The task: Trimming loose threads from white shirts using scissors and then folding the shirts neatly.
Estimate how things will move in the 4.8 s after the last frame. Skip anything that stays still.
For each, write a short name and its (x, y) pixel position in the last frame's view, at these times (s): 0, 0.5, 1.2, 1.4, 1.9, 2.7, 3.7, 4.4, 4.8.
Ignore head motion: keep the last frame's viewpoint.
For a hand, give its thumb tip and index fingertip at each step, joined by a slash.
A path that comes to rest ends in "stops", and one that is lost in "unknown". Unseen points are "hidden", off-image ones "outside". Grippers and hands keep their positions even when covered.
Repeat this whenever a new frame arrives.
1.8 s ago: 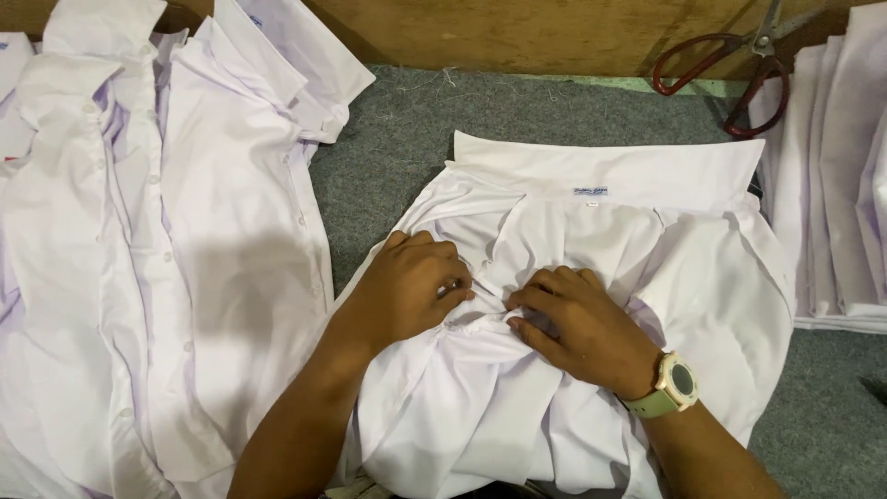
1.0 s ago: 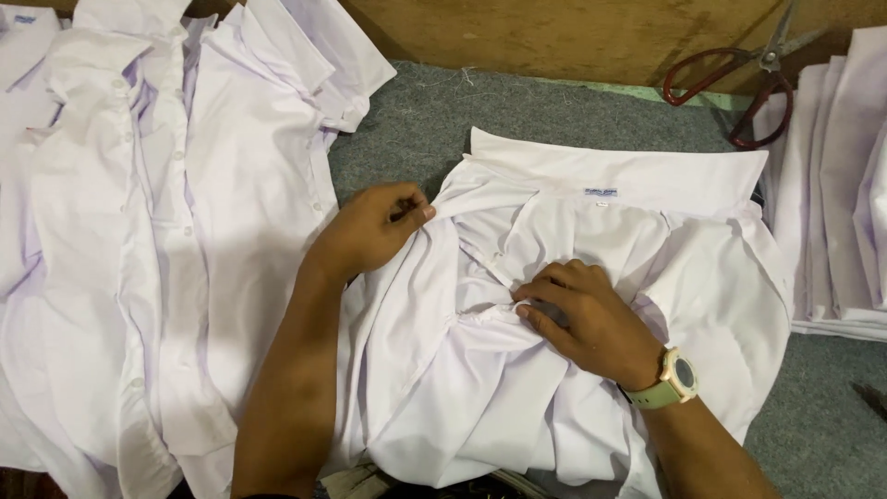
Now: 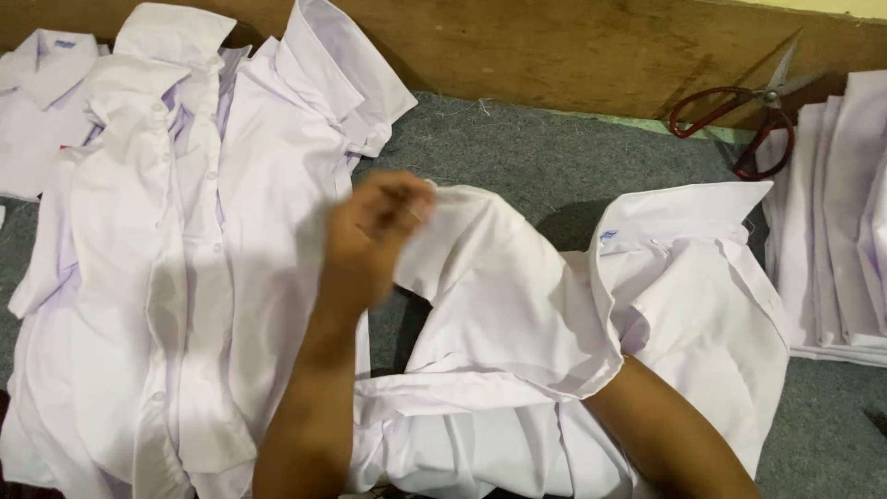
white collared shirt: (582, 340) (570, 327) (583, 344) (584, 347) (562, 342) (545, 346) (561, 334) stops
left hand: (424, 217)/(429, 203) (362, 187)/(364, 186) (551, 306)/(520, 228) (496, 238)/(500, 226) (435, 211)/(452, 184) (430, 222)/(455, 178) (432, 186)/(439, 179) (449, 193)/(452, 170) (453, 200)/(456, 160)
right hand: (464, 283)/(461, 275) (482, 277)/(476, 267) (490, 289)/(482, 264) (482, 289)/(474, 261) (484, 286)/(468, 253) (626, 229)/(625, 197) (731, 219)/(746, 210) (740, 214)/(760, 213) (737, 214)/(759, 215)

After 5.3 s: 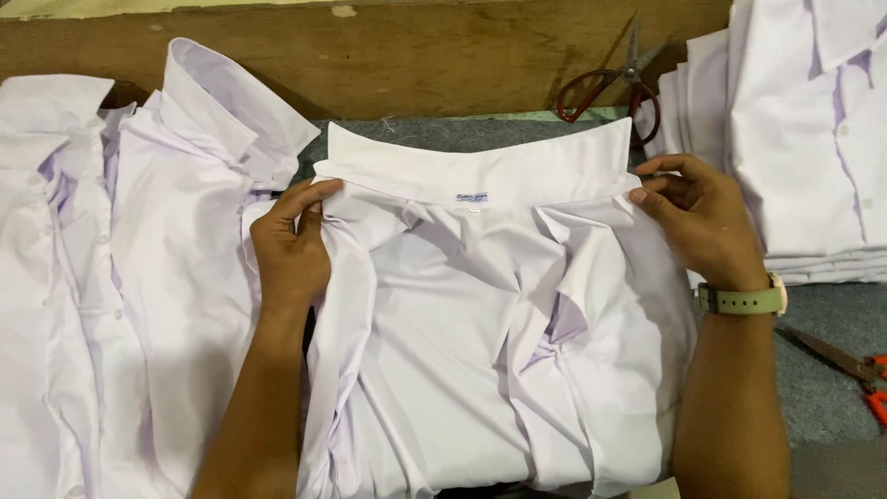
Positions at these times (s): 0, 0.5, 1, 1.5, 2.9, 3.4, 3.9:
white collared shirt: (485, 319) (488, 337) (489, 323) (483, 317) (497, 329) (499, 327) (481, 320)
left hand: (316, 200)/(338, 186) (329, 226)/(329, 164) (352, 225)/(354, 204) (322, 206)/(313, 183) (455, 233)/(447, 185) (402, 206)/(427, 214) (343, 218)/(368, 237)
right hand: (630, 193)/(637, 173) (639, 189)/(653, 181) (650, 184)/(634, 160) (659, 182)/(648, 156) (598, 236)/(611, 225) (550, 242)/(534, 212) (437, 375)/(461, 357)

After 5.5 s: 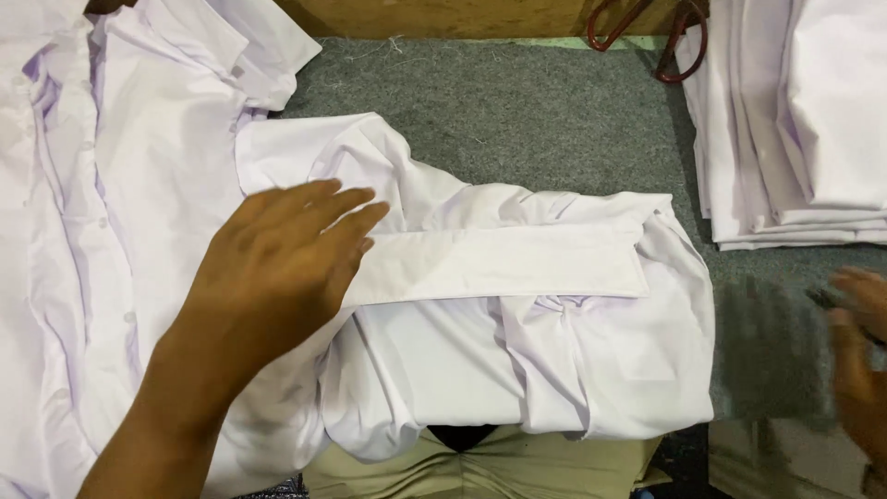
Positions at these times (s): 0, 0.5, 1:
white collared shirt: (485, 305) (493, 306) (508, 298)
orange-handled scissors: (832, 301) (832, 301) outside
left hand: (353, 241)/(375, 208) (442, 225)/(456, 216) (537, 250)/(555, 222)

